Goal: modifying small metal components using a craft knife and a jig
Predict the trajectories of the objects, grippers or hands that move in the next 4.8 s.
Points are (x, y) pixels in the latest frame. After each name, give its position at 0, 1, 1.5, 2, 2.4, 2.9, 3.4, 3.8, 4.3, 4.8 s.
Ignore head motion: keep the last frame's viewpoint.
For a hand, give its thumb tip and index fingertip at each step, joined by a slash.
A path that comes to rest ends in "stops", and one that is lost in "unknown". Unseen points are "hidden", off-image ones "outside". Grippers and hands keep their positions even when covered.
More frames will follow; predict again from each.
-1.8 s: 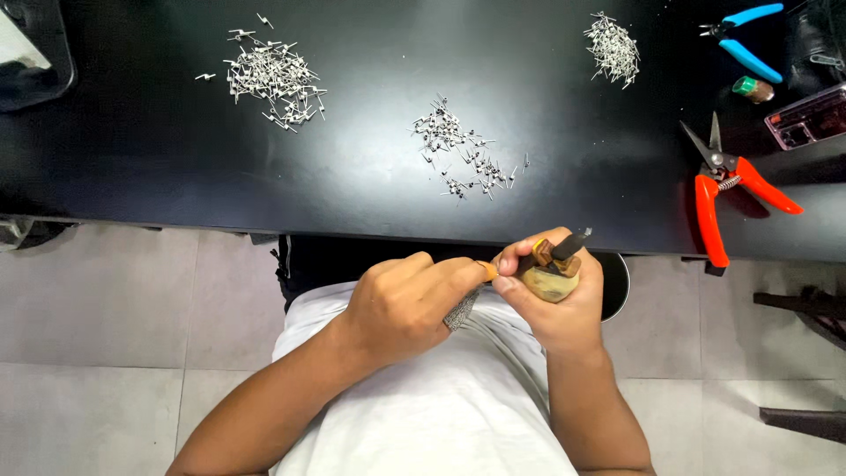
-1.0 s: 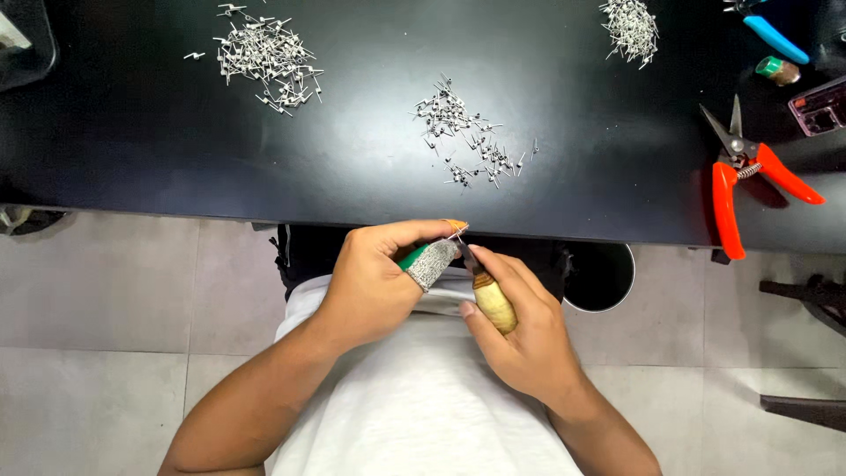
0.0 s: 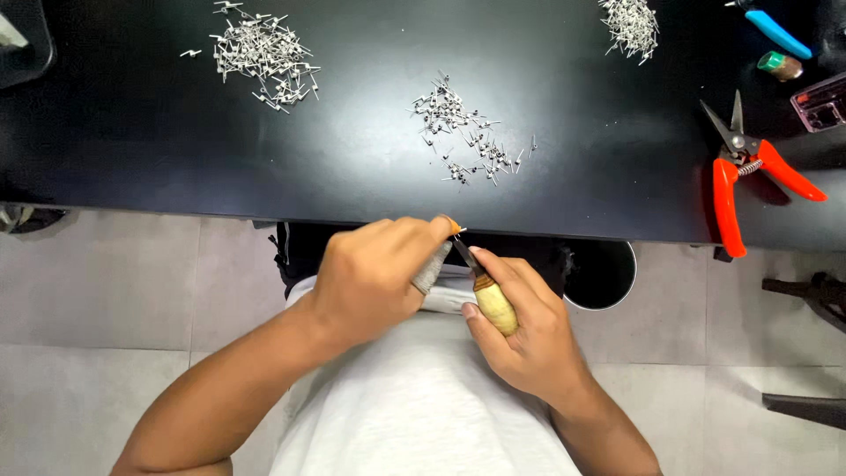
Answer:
pliers with padded yellow handle: (488, 291) (484, 294) (477, 296) (600, 149) (567, 118) (570, 247) (520, 260) (486, 287) stops
metal jig with green grip: hidden (405, 244) (409, 254) (308, 176) (215, 122) (449, 282) (418, 264) (411, 253) (413, 255) hidden
small metal torsion spring: (459, 233) (451, 227) (456, 241) (353, 155) (256, 94) hidden hidden hidden hidden hidden
small metal torsion spring: (534, 144) (534, 144) (534, 144) hidden hidden hidden (470, 246) (455, 230) (458, 233) (460, 222)
left hand: (412, 251)/(451, 232) (429, 246)/(453, 226) (433, 255)/(457, 238) (346, 174)/(358, 155) (251, 122)/(255, 65) (466, 279)/(490, 267) (457, 264)/(475, 243) (448, 249)/(462, 222) (450, 253)/(465, 225) (433, 226)/(451, 221)
right hand: (471, 304)/(474, 250) (466, 310)/(467, 257) (461, 313)/(464, 260) (561, 163)/(588, 132) (546, 134)/(556, 110) (507, 274)/(539, 232) (479, 287)/(517, 217) (467, 302)/(472, 247) stops

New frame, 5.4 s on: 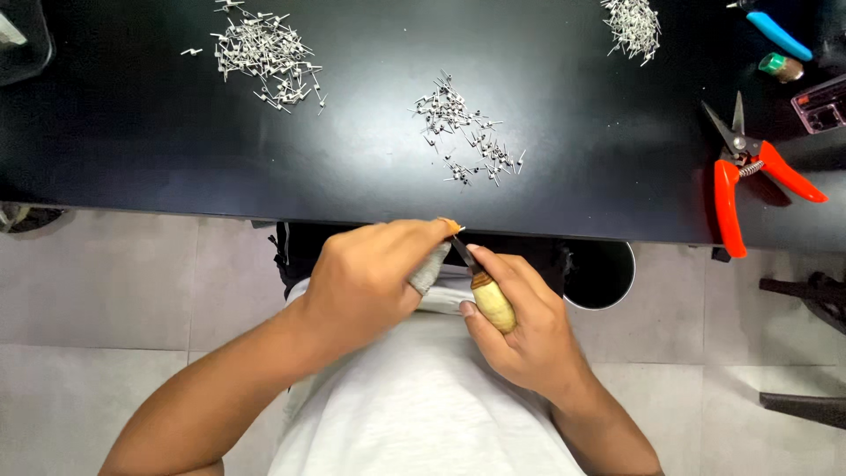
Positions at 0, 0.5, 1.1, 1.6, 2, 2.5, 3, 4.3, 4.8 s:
pliers with padded yellow handle: (486, 290) (487, 291) (488, 290) (487, 291) (487, 294) (484, 295) (490, 292) (518, 317) (500, 342)
left hand: (424, 249)/(452, 227) (439, 254)/(457, 237) (416, 265)/(456, 235) (413, 261)/(452, 236) (429, 252)/(451, 235) (414, 269)/(455, 243) (407, 258)/(440, 239) (421, 350)/(418, 333) (425, 355)/(410, 350)
right hand: (469, 302)/(473, 249) (469, 306)/(474, 251) (470, 306)/(472, 252) (469, 306)/(472, 253) (469, 310)/(471, 257) (467, 312)/(470, 258) (470, 310)/(470, 254) (516, 326)/(499, 308) (491, 346)/(475, 332)

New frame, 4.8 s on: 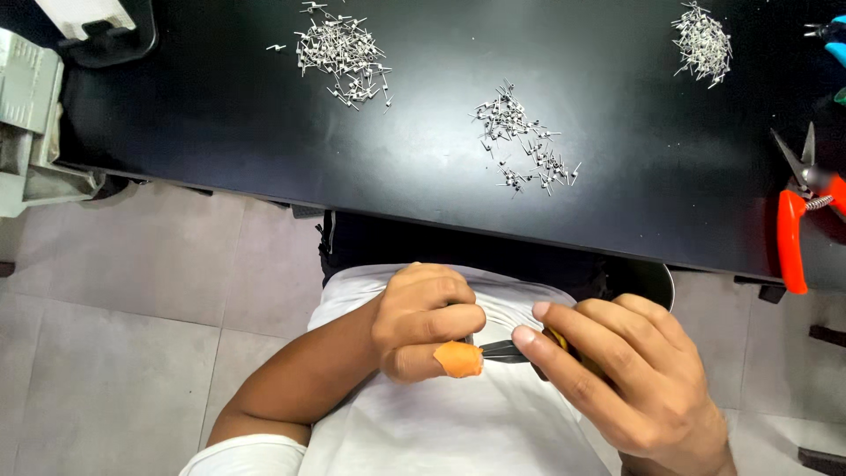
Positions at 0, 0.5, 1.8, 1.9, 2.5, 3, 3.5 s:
pliers with padded yellow handle: (549, 346) (665, 181) (636, 165) (690, 162) (621, 237) (587, 236) (564, 196)
metal jig with green grip: hidden hidden (412, 182) hidden hidden hidden (428, 224)
small metal torsion spring: hidden hidden hidden (612, 169) hidden hidden (468, 194)
left hand: (475, 350)/(459, 344) (469, 332)/(460, 329) (439, 170)/(451, 136) (481, 210)/(503, 190) (504, 242)/(537, 244) (509, 244)/(530, 240) (457, 202)/(466, 183)
right hand: (539, 350)/(524, 334) (640, 196)/(660, 147) (595, 172)/(609, 154) (606, 173)/(640, 153) (547, 246)/(578, 220) (524, 247)/(552, 220) (550, 220)/(545, 157)

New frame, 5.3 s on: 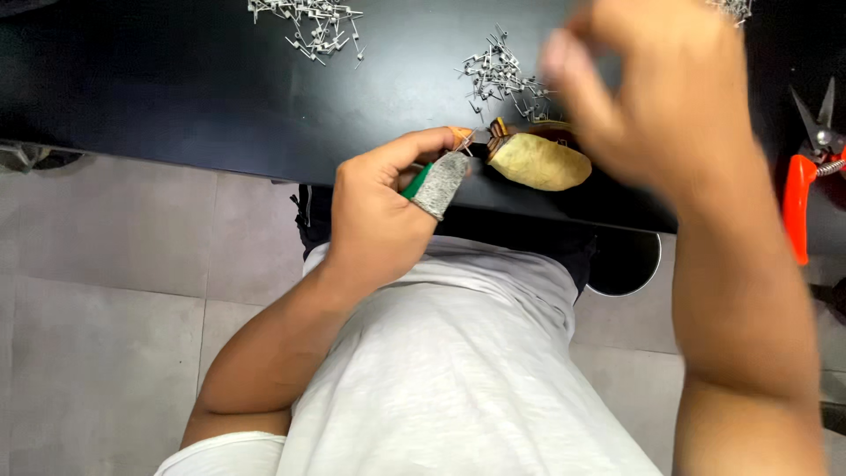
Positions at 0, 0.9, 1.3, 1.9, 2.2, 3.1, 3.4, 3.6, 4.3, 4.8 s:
pliers with padded yellow handle: (526, 157) (517, 278) (506, 281) (508, 284) (509, 283) (506, 284) (503, 282) (510, 281) (505, 287) (507, 288)
metal jig with green grip: (419, 181) (418, 238) (422, 241) hidden hidden (422, 238) (424, 241) (429, 242) (429, 252) (429, 258)
small metal torsion spring: (464, 145) (469, 209) (473, 215) (481, 215) (479, 222) (476, 218) (476, 219) (477, 213) (468, 225) (467, 231)
left hand: (465, 169)/(468, 141) (463, 232)/(472, 202) (463, 239)/(475, 207) (412, 249)/(471, 209) (462, 233)/(479, 225) (426, 246)/(470, 209) (434, 247)/(469, 209) (421, 242)/(462, 211) (428, 246)/(461, 236) (451, 229)/(471, 221)

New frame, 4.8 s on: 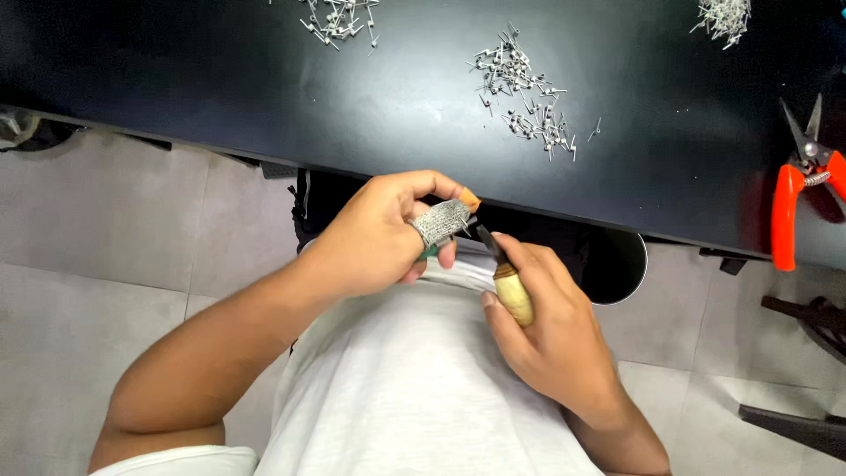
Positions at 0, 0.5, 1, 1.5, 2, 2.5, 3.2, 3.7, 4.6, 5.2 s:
pliers with padded yellow handle: (508, 282) (507, 280) (501, 275) (515, 276) (509, 278) (514, 274) (513, 277) (510, 279) (584, 319) (624, 257)
metal jig with green grip: (431, 250) (422, 225) (428, 229) hidden hidden hidden hidden (441, 266) hidden hidden
small metal torsion spring: (469, 223) (475, 211) (479, 213) (482, 207) (479, 215) (473, 210) hidden hidden (480, 345) hidden
left hand: (454, 220)/(473, 214) (464, 235)/(478, 210) (463, 236)/(482, 215) (423, 244)/(471, 208) (428, 247)/(474, 223) (418, 253)/(465, 218) (456, 235)/(460, 228) (461, 220)/(465, 229) (477, 350)/(462, 359) (453, 311)/(439, 300)
right hand: (492, 296)/(497, 235) (484, 291)/(488, 234) (483, 287)/(486, 236) (496, 288)/(499, 229) (490, 294)/(488, 240) (496, 285)/(492, 229) (499, 290)/(489, 233) (496, 291)/(488, 236) (566, 311)/(538, 308) (597, 263)/(592, 236)

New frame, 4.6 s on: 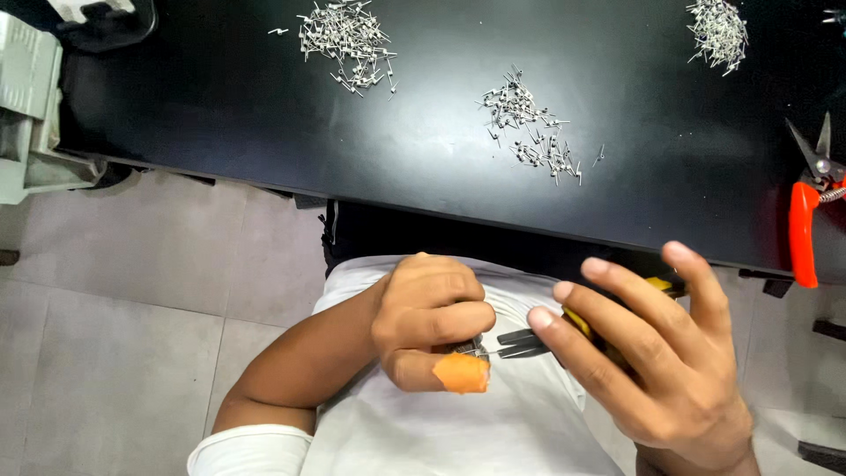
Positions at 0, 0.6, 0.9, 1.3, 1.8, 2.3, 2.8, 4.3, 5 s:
pliers with padded yellow handle: (582, 331) (620, 273) (718, 154) (639, 129) (618, 254) (550, 271) (530, 287) stops
metal jig with green grip: hidden hidden (348, 134) (314, 74) (388, 164) (456, 248) (455, 247) (454, 239) (456, 246)
left hand: (481, 358)/(467, 365) (460, 323)/(449, 314) (378, 99)/(364, 68) (335, 62)/(326, 7) (512, 263)/(547, 265) (495, 248)/(510, 225) (496, 249)/(510, 225) (481, 245)/(502, 227) (483, 244)/(504, 234)
right hand: (566, 323)/(539, 321) (595, 280)/(589, 254) (654, 171)/(704, 147) (620, 137)/(631, 115) (549, 268)/(583, 231) (522, 289)/(555, 221) (507, 299)/(516, 244) stops

